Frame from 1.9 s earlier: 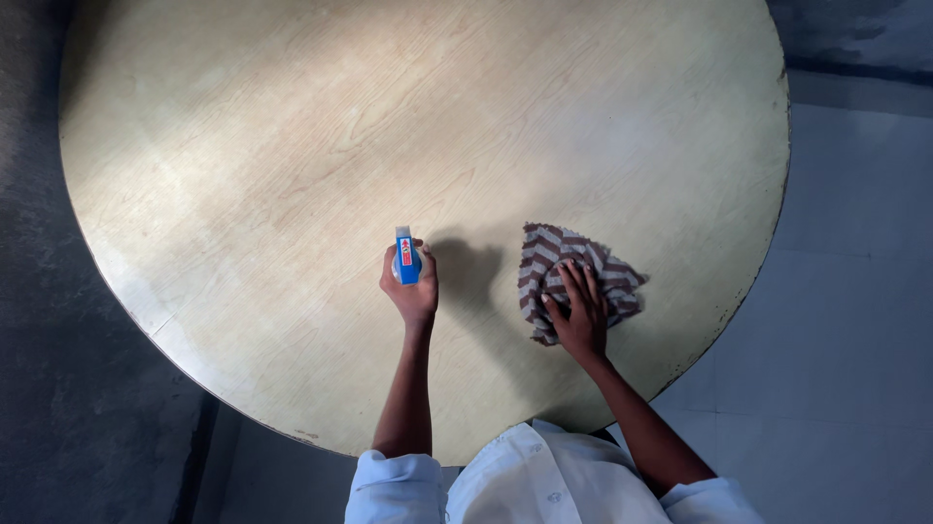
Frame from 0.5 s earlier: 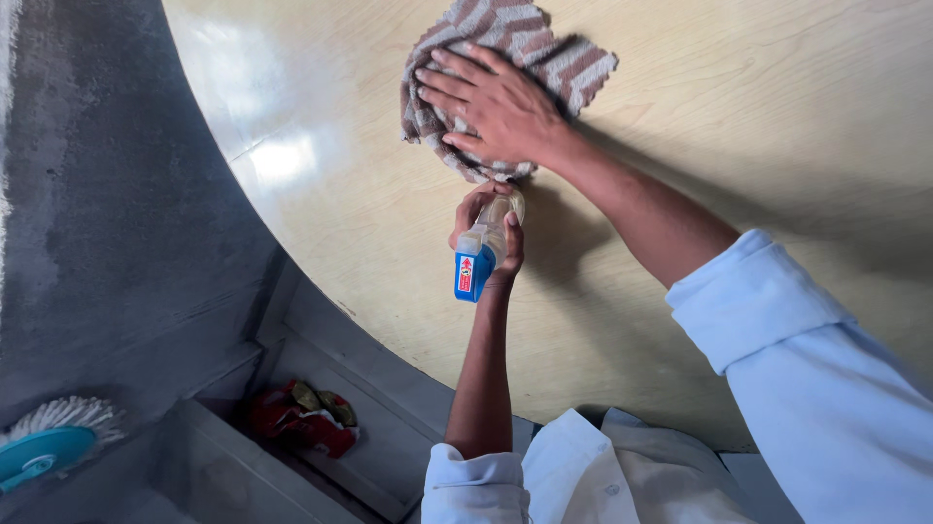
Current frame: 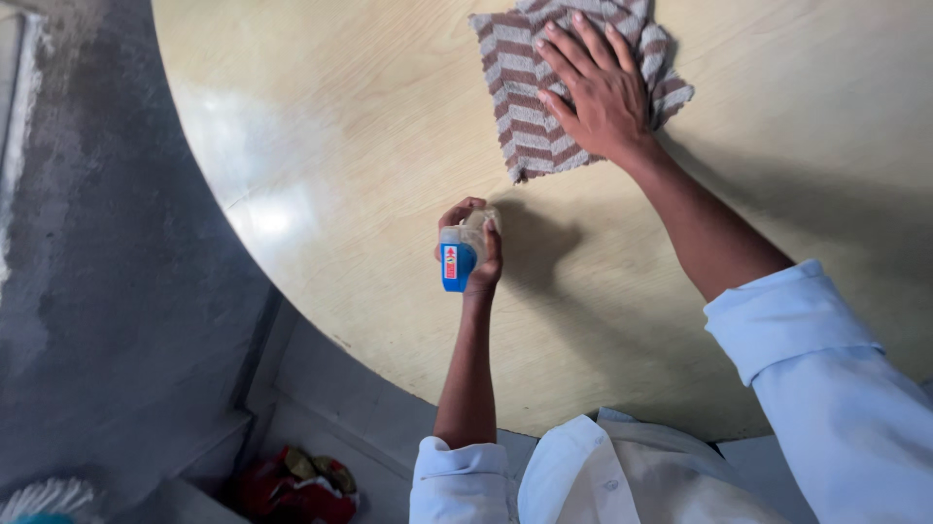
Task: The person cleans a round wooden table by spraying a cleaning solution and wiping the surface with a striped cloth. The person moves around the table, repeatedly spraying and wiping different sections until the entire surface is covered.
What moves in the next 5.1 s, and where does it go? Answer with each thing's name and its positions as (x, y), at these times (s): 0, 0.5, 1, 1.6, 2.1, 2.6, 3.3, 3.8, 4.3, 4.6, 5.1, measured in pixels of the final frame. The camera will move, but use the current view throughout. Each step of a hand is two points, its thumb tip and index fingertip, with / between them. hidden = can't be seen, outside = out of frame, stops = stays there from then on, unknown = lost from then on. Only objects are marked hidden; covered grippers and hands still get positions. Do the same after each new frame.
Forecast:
clear spray bottle with blue nozzle: (465, 247) (457, 230) (483, 237) (488, 230) (493, 240) (567, 263) (567, 263) (570, 258) (566, 256) (513, 274) (441, 284)
brown and white striped cloth: (577, 87) (710, 248) (684, 155) (584, 197) (710, 250) (727, 250) (751, 165) (636, 107) (654, 204) (601, 266) (481, 213)
left hand: (490, 219)/(469, 206) (491, 209)/(477, 202) (502, 216)/(476, 203) (503, 223)/(475, 204) (513, 241)/(486, 222) (586, 262)/(560, 238) (594, 236)/(568, 224) (595, 222)/(565, 213) (598, 236)/(566, 220) (541, 254)/(509, 244) (468, 251)/(433, 246)
right hand: (543, 91)/(544, 39) (677, 264)/(701, 227) (637, 146)/(662, 92) (553, 242)/(539, 198) (673, 276)/(696, 234) (689, 261)/(711, 214) (696, 181)/(711, 130) (584, 148)/(582, 93) (619, 266)/(601, 227) (566, 326)/(546, 304) (455, 254)/(430, 222)

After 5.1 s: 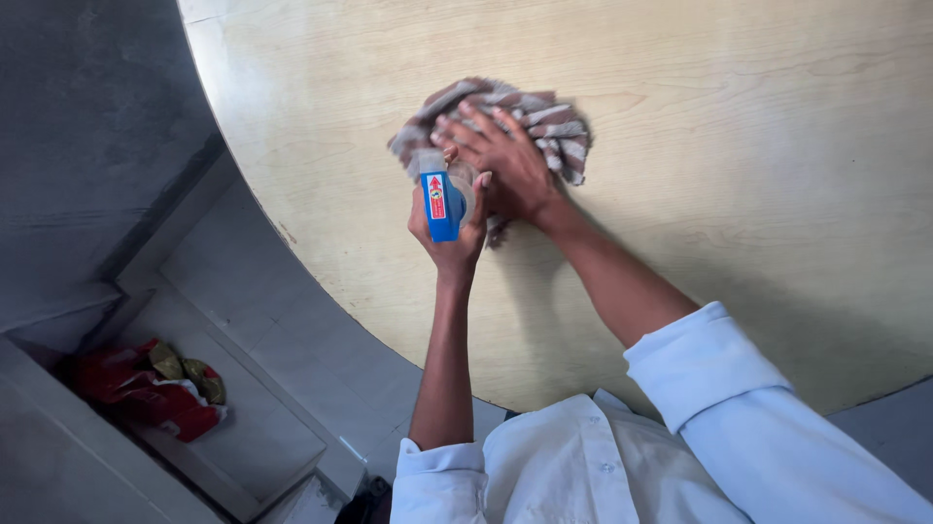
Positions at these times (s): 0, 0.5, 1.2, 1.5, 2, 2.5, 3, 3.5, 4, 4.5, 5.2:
clear spray bottle with blue nozzle: (445, 201) (440, 172) (433, 187) (430, 180) (497, 214) (673, 228) (720, 230) (758, 185) (763, 171) (768, 167) (522, 270)
brown and white striped cloth: (496, 148) (713, 124) (728, 78) (595, 147) (670, 174) (766, 291) (894, 178) (872, 36) (822, 77) (811, 250) (746, 272)
left hand: (487, 177)/(452, 156) (473, 151)/(450, 134) (460, 150)/(448, 144) (463, 149)/(454, 144) (537, 193)/(528, 186) (710, 220)/(695, 211) (757, 204)/(752, 196) (789, 144)/(786, 135) (799, 140)/(786, 132) (805, 146)/(796, 142) (559, 238)/(550, 240)
right hand: (453, 181)/(439, 137) (678, 123)/(700, 76) (651, 75)/(692, 16) (522, 179)/(532, 124) (636, 195)/(661, 143) (734, 307)/(775, 272) (838, 169)/(902, 123) (800, 55)/outside (762, 128)/(764, 70) (756, 284)/(759, 239) (697, 303)/(692, 261)

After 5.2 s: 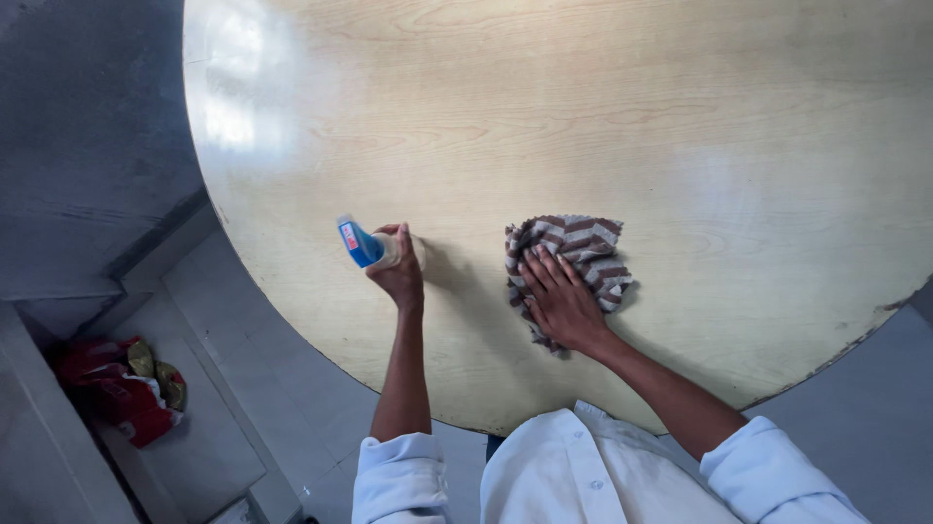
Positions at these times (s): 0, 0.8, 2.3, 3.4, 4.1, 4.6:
clear spray bottle with blue nozzle: (372, 247) (297, 226) (468, 232) (517, 232) (519, 221) (583, 212)
brown and white striped cloth: (566, 277) (374, 173) (590, 271) (702, 40) (703, 139) (733, 256)
left hand: (404, 226)/(399, 229) (317, 197)/(301, 191) (485, 215)/(471, 204) (541, 207)/(527, 194) (547, 200)/(529, 191) (615, 203)/(596, 191)
right hand: (528, 301)/(522, 263) (347, 203)/(337, 166) (567, 276)/(586, 237) (665, 46)/outside (661, 161)/(677, 114) (701, 268)/(711, 228)

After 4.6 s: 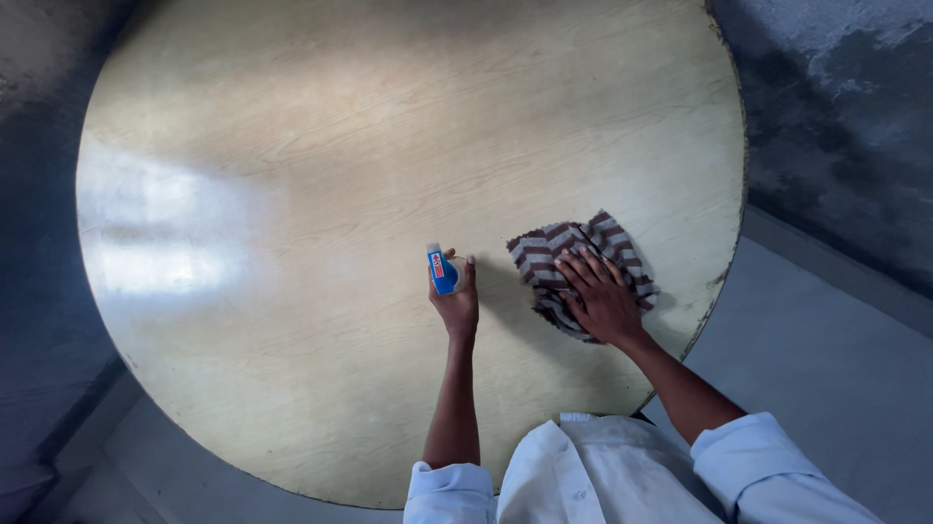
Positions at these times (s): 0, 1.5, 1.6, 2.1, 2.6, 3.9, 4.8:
clear spray bottle with blue nozzle: (446, 272) (460, 282) (463, 281) (464, 277) (471, 276) (486, 231) (517, 195)
brown and white striped cloth: (582, 275) (512, 71) (498, 75) (451, 141) (413, 196) (578, 142) (611, 151)
left hand: (468, 258)/(452, 252) (469, 248)/(450, 245) (468, 248)/(449, 247) (469, 245)/(451, 245) (471, 245)/(448, 246) (507, 202)/(480, 209) (544, 175)/(515, 173)
right hand: (561, 292)/(557, 257) (485, 81)/(480, 48) (470, 86)/(465, 54) (435, 172)/(417, 142) (411, 236)/(378, 216) (568, 173)/(553, 139) (595, 186)/(577, 158)

